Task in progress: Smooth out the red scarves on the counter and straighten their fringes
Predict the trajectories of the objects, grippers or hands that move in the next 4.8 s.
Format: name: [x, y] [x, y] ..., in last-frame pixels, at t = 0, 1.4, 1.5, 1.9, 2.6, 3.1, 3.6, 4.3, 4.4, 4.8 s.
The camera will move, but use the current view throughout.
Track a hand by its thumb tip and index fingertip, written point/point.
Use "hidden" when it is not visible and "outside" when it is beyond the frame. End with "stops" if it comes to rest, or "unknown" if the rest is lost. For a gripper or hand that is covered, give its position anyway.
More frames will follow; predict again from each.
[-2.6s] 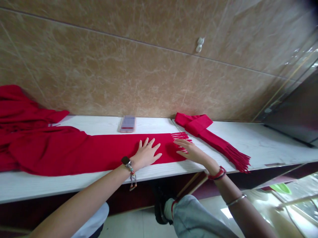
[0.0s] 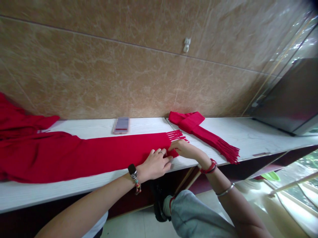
left hand: [171, 163]/[171, 159] [168, 161]/[168, 162] [168, 161]/[168, 162] [168, 161]/[169, 162] [168, 162]/[170, 158] [164, 152]/[165, 154] [160, 149]/[166, 149] [158, 137]/[160, 133] [163, 140]/[166, 136] [162, 142]/[164, 135]
right hand: [177, 150]/[167, 154] [161, 135]/[156, 133] [162, 135]/[157, 133] [162, 133]/[160, 132] [164, 133]/[161, 130] [172, 154]/[168, 155] [174, 156]/[167, 155] [173, 153]/[169, 155] stops

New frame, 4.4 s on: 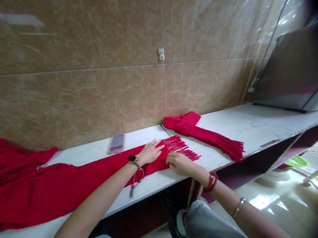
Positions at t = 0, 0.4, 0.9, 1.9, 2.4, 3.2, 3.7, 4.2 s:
long red fringed scarf: [91, 181] [92, 180] [89, 183] [79, 189] [75, 190] [74, 190] stops
left hand: [159, 151]/[163, 146] [159, 153]/[160, 145] [149, 156]/[148, 148] [136, 177]/[135, 161] [123, 185]/[124, 167] [113, 185]/[123, 179] [117, 185]/[122, 184] [115, 193]/[128, 186]
right hand: [171, 163]/[167, 167] [171, 163]/[167, 167] [160, 160]/[156, 153] [146, 168]/[142, 157] [130, 176]/[128, 163] [144, 175]/[139, 174] [143, 173]/[144, 177] [145, 178]/[143, 180]

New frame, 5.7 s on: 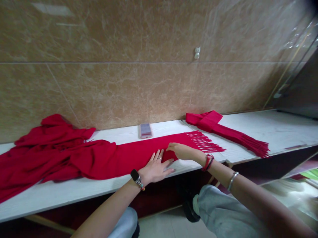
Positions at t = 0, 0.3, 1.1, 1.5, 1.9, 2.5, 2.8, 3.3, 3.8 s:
left hand: [175, 170]/[174, 159] [173, 169]/[173, 160] [170, 159]/[168, 152] [164, 151]/[156, 143] [164, 152]/[156, 143] [169, 157]/[159, 144] [168, 158]/[161, 144] [164, 157]/[167, 156] [167, 157]/[169, 160]
right hand: [175, 151]/[165, 152] [174, 142]/[166, 141] [165, 142]/[162, 136] [165, 145]/[161, 141] [185, 136]/[183, 133] [176, 152]/[172, 144] [179, 151]/[172, 143] [179, 153]/[176, 154] [180, 153]/[181, 157]

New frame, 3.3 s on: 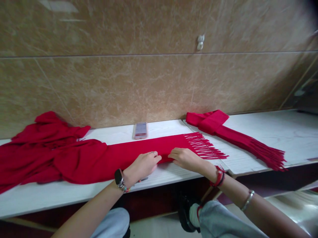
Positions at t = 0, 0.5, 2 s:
left hand: [155, 162]/[158, 162] [157, 163]/[159, 166] [159, 177]/[166, 171]

